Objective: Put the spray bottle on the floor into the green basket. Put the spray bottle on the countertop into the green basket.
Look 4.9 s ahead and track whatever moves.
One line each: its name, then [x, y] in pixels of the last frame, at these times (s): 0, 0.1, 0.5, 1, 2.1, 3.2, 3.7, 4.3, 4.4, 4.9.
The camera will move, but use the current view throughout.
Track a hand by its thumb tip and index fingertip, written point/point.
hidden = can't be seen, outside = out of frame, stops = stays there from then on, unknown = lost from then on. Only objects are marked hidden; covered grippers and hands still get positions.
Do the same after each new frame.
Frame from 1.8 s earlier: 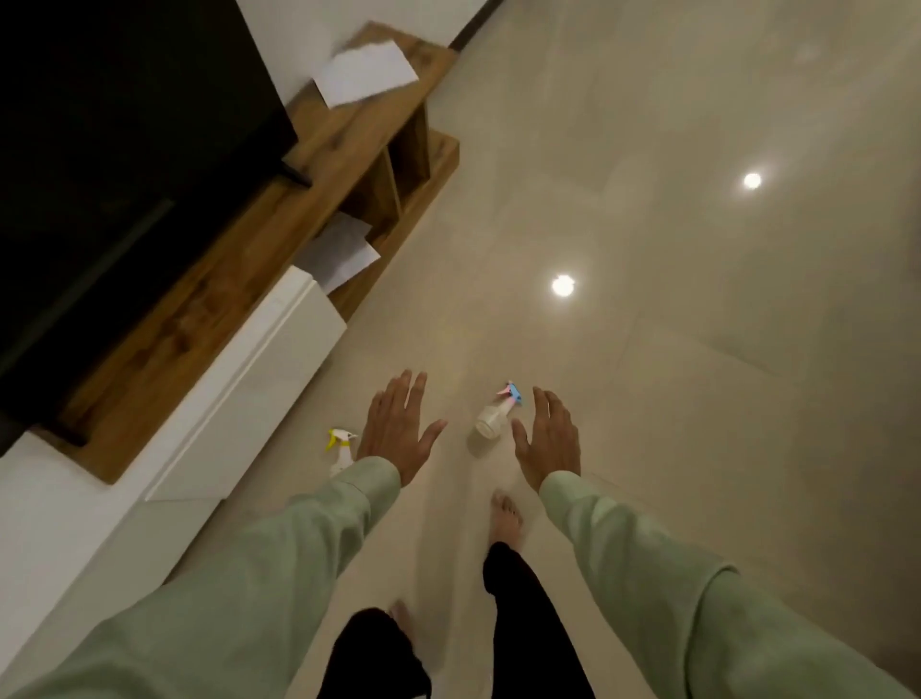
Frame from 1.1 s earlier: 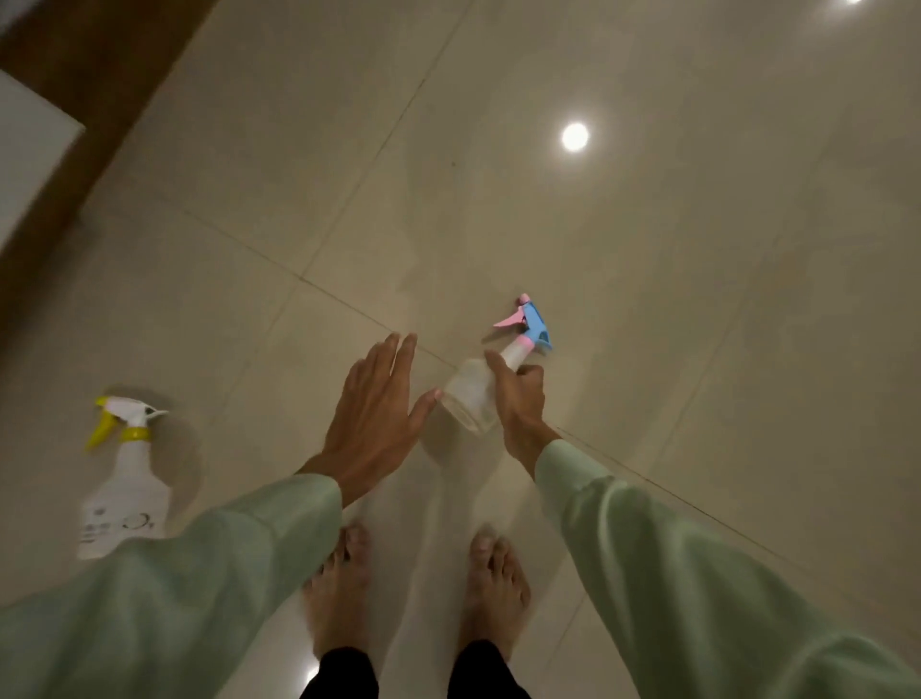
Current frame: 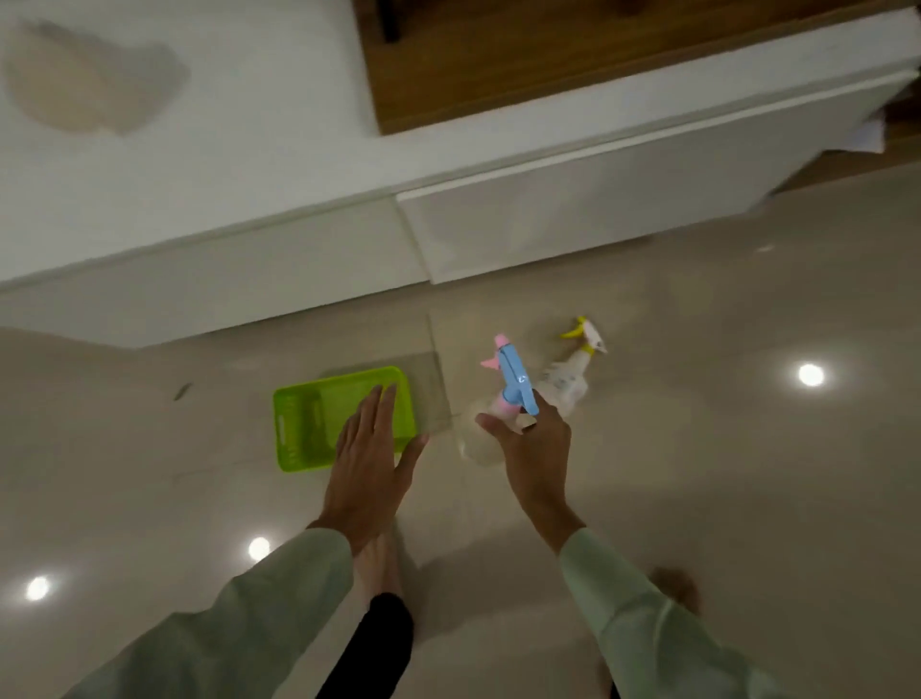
spray bottle with blue and pink trigger: [499, 412] [447, 404] [380, 394] [381, 402] [373, 400] stops
spray bottle with yellow and white trigger: [571, 373] [571, 373] [571, 373] [571, 373] [566, 378] [295, 408] [304, 405] stops
left hand: [423, 432]/[389, 385] [376, 431]/[346, 387] [345, 406]/[317, 377] [341, 404]/[316, 375] [519, 375]/[505, 346] [189, 415]/[178, 386] [221, 416]/[212, 388] outside outside outside
right hand: [476, 416]/[500, 399] [431, 408]/[452, 393] [361, 401]/[376, 390] [363, 421]/[385, 398] [563, 361]/[570, 362] [280, 417]/[295, 405] [296, 427]/[309, 397] outside outside outside/[55, 46]

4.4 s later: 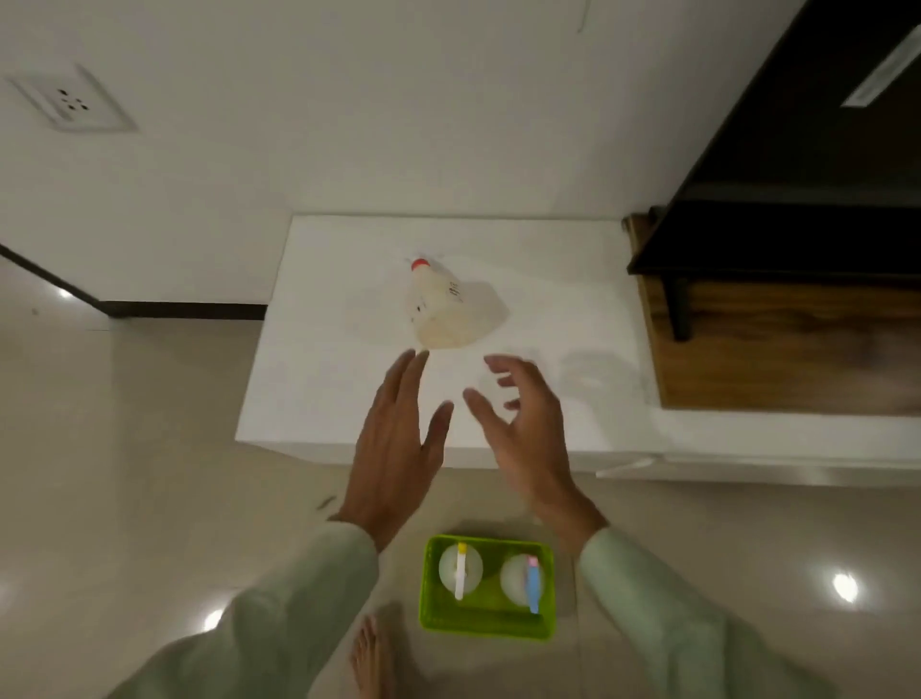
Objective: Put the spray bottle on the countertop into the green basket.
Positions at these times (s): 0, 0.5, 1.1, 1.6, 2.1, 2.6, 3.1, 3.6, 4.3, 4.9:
spray bottle with white trigger and red collar: [436, 304] [429, 303] [469, 380] [526, 629] [488, 613] stops
left hand: [447, 402]/[422, 350] [367, 281]/[359, 261] [412, 382]/[395, 347] [457, 576]/[437, 533] [447, 601]/[436, 567] [459, 590]/[448, 553] [457, 566]/[447, 580] [457, 566]/[449, 586] [463, 580]/[443, 563] [462, 577]/[445, 565]
right hand: [466, 394]/[485, 360] [401, 278]/[423, 283] [465, 339]/[465, 334] [512, 612]/[528, 594] [481, 612]/[488, 606] [476, 611]/[487, 591] [527, 608]/[547, 599] [519, 571]/[527, 567] [485, 607]/[497, 602] [471, 608]/[495, 598]

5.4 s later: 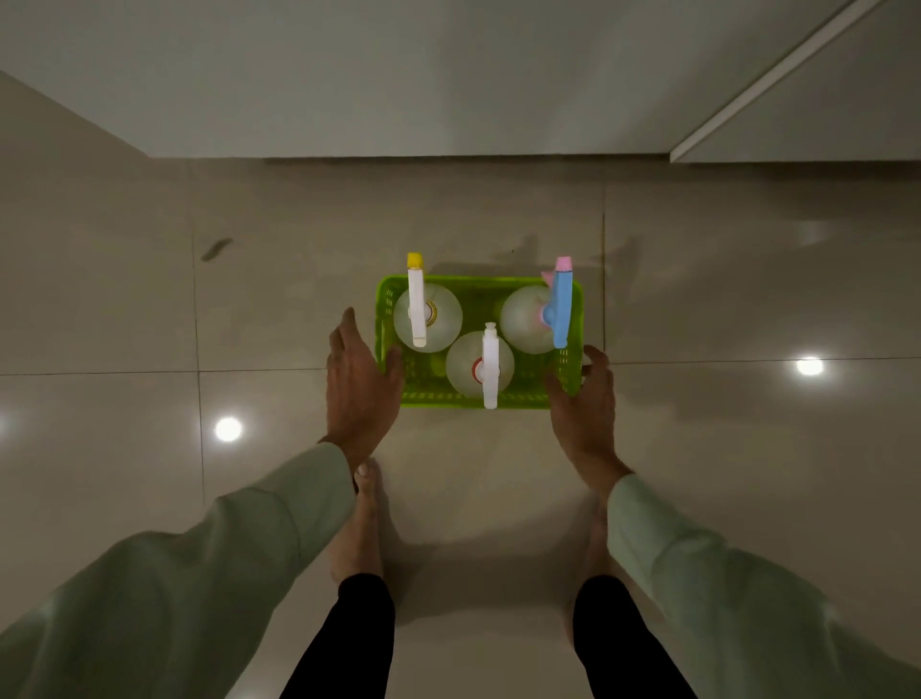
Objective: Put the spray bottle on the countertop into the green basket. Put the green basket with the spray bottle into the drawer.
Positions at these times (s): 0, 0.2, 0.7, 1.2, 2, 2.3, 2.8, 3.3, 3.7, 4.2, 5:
spray bottle with blue and pink trigger: [541, 316] [541, 316] [560, 284] outside outside outside stops
spray bottle with yellow and white trigger: [424, 313] [424, 313] [390, 288] outside outside stops
spray bottle with white trigger and red collar: [482, 366] [482, 366] [476, 361] hidden outside outside stops
green plastic basket: [479, 342] [480, 341] [468, 321] hidden outside outside stops
white drawer: [413, 75] [413, 75] [413, 75] [413, 75] [413, 75] [413, 75] [413, 75] [406, 83] outside [342, 140] [376, 270]
left hand: [396, 348]/[350, 309] [392, 361]/[373, 319] [319, 355]/[325, 309] unknown
right hand: [545, 373]/[579, 349] [560, 380]/[565, 349] [613, 382]/[589, 340] unknown

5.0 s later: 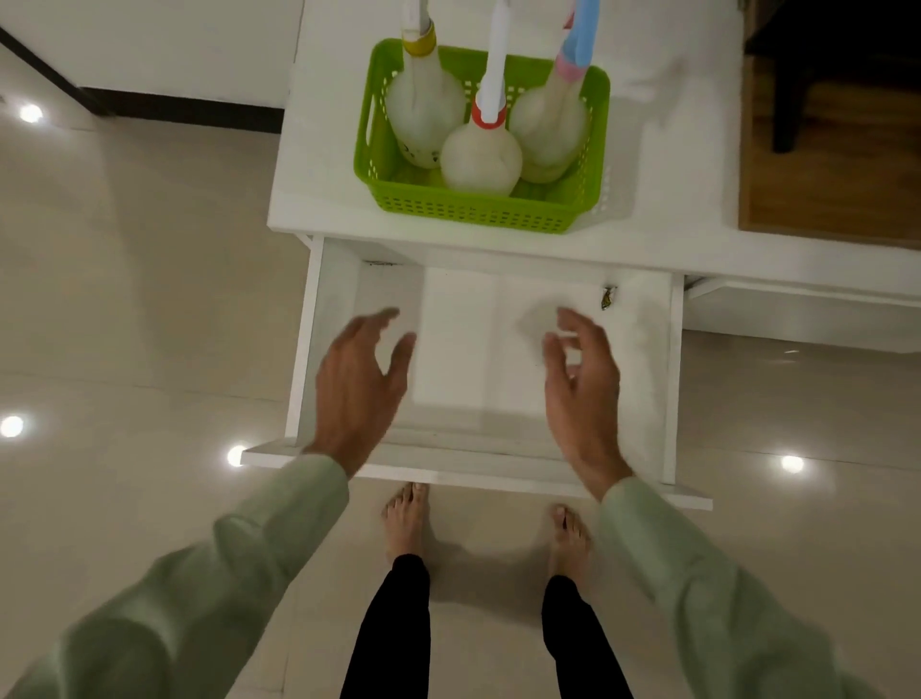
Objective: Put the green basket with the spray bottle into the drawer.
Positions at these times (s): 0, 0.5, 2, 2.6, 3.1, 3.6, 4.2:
spray bottle with blue and pink trigger: [555, 112] [558, 112] [527, 364] [524, 378] [524, 378] [524, 378] hidden
spray bottle with yellow and white trigger: [424, 95] [425, 98] [439, 356] [440, 370] [440, 370] [440, 370] hidden
spray bottle with white trigger and red collar: [484, 144] [484, 149] [482, 398] [480, 411] [480, 411] [480, 411] hidden
green plastic basket: [482, 141] [485, 144] [482, 385] [480, 393] [480, 393] [480, 393] hidden
white drawer: [482, 382] [482, 382] [482, 382] [482, 382] [483, 381] [489, 332] [496, 280]
left hand: [414, 333]/[397, 307] [386, 150]/[369, 137] [409, 395]/[403, 384] [413, 406]/[392, 372] [430, 487]/[446, 460] [446, 393]/[440, 325] [456, 275]/[443, 235]
right hand: [553, 337]/[559, 310] [576, 194]/[580, 156] [558, 412]/[555, 394] [547, 426]/[558, 411] [515, 490]/[513, 469] [540, 402]/[535, 326] [546, 288]/[555, 238]

